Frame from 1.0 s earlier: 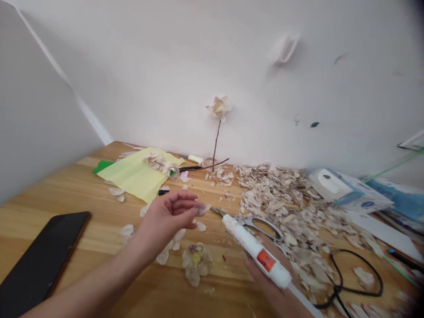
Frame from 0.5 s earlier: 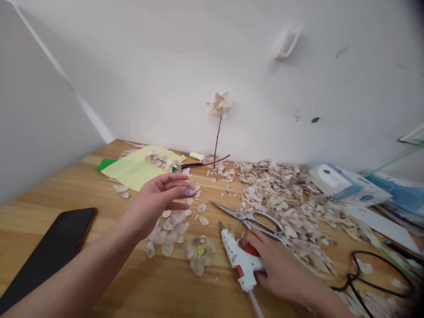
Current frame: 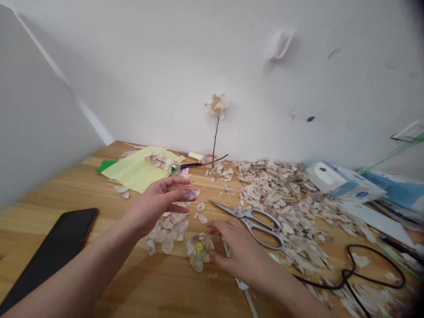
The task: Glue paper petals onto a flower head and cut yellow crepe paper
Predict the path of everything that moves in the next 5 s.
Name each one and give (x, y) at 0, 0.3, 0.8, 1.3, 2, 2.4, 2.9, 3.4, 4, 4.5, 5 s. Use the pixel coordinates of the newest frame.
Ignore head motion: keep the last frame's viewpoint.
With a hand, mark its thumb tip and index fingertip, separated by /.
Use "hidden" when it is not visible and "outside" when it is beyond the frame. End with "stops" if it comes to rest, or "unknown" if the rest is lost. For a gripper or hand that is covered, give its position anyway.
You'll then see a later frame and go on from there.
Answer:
paper flower head with yellow center: (199, 250) (197, 250) (210, 229) (228, 232) (226, 231) (227, 231) (227, 231) (230, 230) (222, 239) (226, 238) (232, 228)
pink-tinged paper petal: (190, 194) (191, 195) (192, 193) (199, 202) hidden hidden hidden hidden hidden hidden hidden
left hand: (190, 189)/(191, 183) (193, 191)/(192, 184) (192, 189)/(189, 182) (199, 199)/(197, 186) (207, 229)/(229, 215) (206, 230)/(229, 214) (211, 234)/(229, 219) (221, 234)/(231, 224) (202, 213)/(214, 194) (204, 204)/(212, 202) (213, 244)/(221, 200)
right hand: (215, 250)/(207, 231) (209, 253)/(193, 227) (215, 229)/(213, 213) (230, 230)/(230, 210) (234, 241)/(228, 215) (236, 237)/(229, 216) (235, 236)/(229, 216) (234, 237)/(227, 216) (224, 234)/(227, 212) (225, 231)/(229, 211) (228, 218)/(231, 209)

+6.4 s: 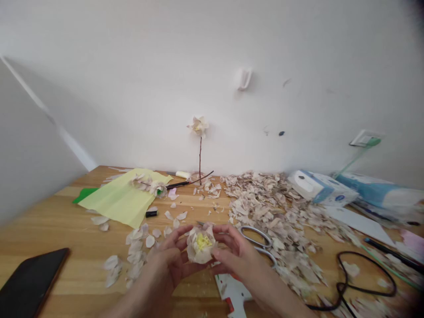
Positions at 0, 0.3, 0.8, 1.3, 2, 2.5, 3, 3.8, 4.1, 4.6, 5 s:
paper flower head with yellow center: (201, 244) (198, 245) (193, 238) (193, 251) (200, 254) (201, 270) (202, 284) (206, 270) (195, 290) (185, 300) (182, 293)
left hand: (188, 260)/(194, 227) (192, 232)/(192, 225) (188, 230)/(193, 222) unknown
right hand: (209, 246)/(211, 235) (214, 247)/(218, 230) (206, 265)/(214, 223) (206, 250)/(213, 229) (216, 258)/(207, 251) (217, 253)/(211, 266) (219, 262)/(213, 279) (207, 269)/(205, 275) (204, 279)/(199, 286) (199, 275)/(189, 288) (213, 257)/(200, 265)

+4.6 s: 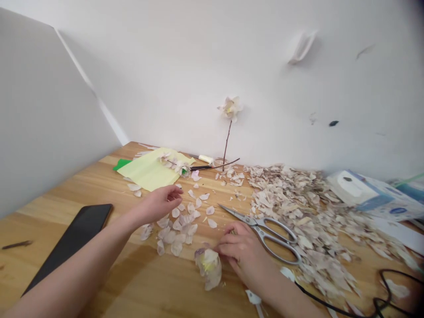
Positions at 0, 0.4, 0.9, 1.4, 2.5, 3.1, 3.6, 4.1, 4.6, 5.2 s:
cream paper petal: hidden hidden hidden hidden (212, 226) (212, 227) (218, 229) (217, 223) (217, 217) (216, 231)
left hand: (183, 199)/(183, 196) (175, 220)/(181, 214) (174, 205)/(180, 199) (184, 241)/(200, 237) (218, 224)/(216, 200) (222, 226)/(212, 196) (211, 222)/(216, 201) (217, 235)/(229, 229) (219, 218)/(215, 208) (217, 233)/(214, 213)
right hand: (220, 249)/(210, 258) (235, 237)/(222, 241) (241, 229)/(228, 229) (238, 228)/(231, 227) (214, 239)/(223, 223) (213, 235)/(224, 222) (224, 219)/(231, 219) (224, 221)/(229, 226) (219, 226)/(217, 236) (219, 234)/(218, 249)

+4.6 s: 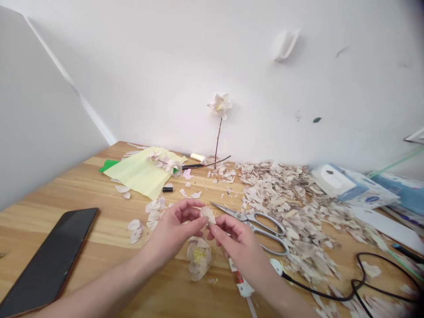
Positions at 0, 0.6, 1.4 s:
cream paper petal: (207, 216) (206, 230) (198, 221)
left hand: (209, 217)/(206, 207) (207, 231)/(204, 211) (205, 223)/(198, 207)
right hand: (209, 224)/(208, 235) (210, 232)/(208, 248) (220, 231)/(216, 240)

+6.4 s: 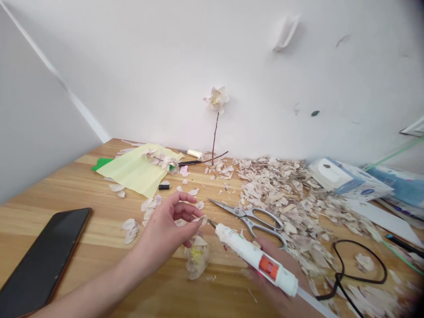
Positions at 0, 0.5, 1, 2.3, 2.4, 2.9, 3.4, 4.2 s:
paper flower head with yellow center: (197, 256) (197, 256) (197, 256) (249, 199) (250, 195) (245, 190) (237, 192) (246, 190)
cream paper petal: (199, 220) (193, 203) (191, 203) (209, 175) (211, 171) (205, 170) (208, 178) (205, 166)
left hand: (207, 217)/(196, 203) (192, 198)/(184, 188) (192, 197)/(182, 185) (211, 168)/(198, 157) (213, 165)/(199, 154) (206, 164)/(193, 154) (209, 177)/(207, 172) (206, 162)/(189, 149)

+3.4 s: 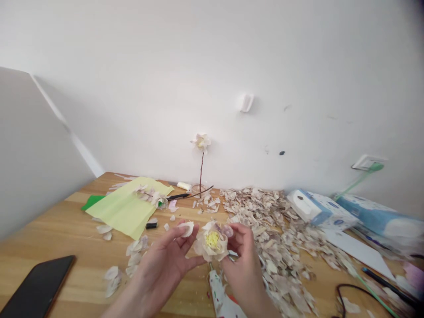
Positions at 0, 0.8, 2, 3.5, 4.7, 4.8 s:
paper flower head with yellow center: (212, 241) (219, 239) hidden (217, 259) (220, 244) (220, 238)
cream paper petal: (187, 229) (184, 221) (198, 259) (200, 260) hidden hidden
left hand: (189, 228)/(187, 223) (184, 218)/(173, 204) (194, 265)/(199, 225) (196, 260)/(197, 221) (180, 213)/(184, 207) (184, 213)/(187, 209)

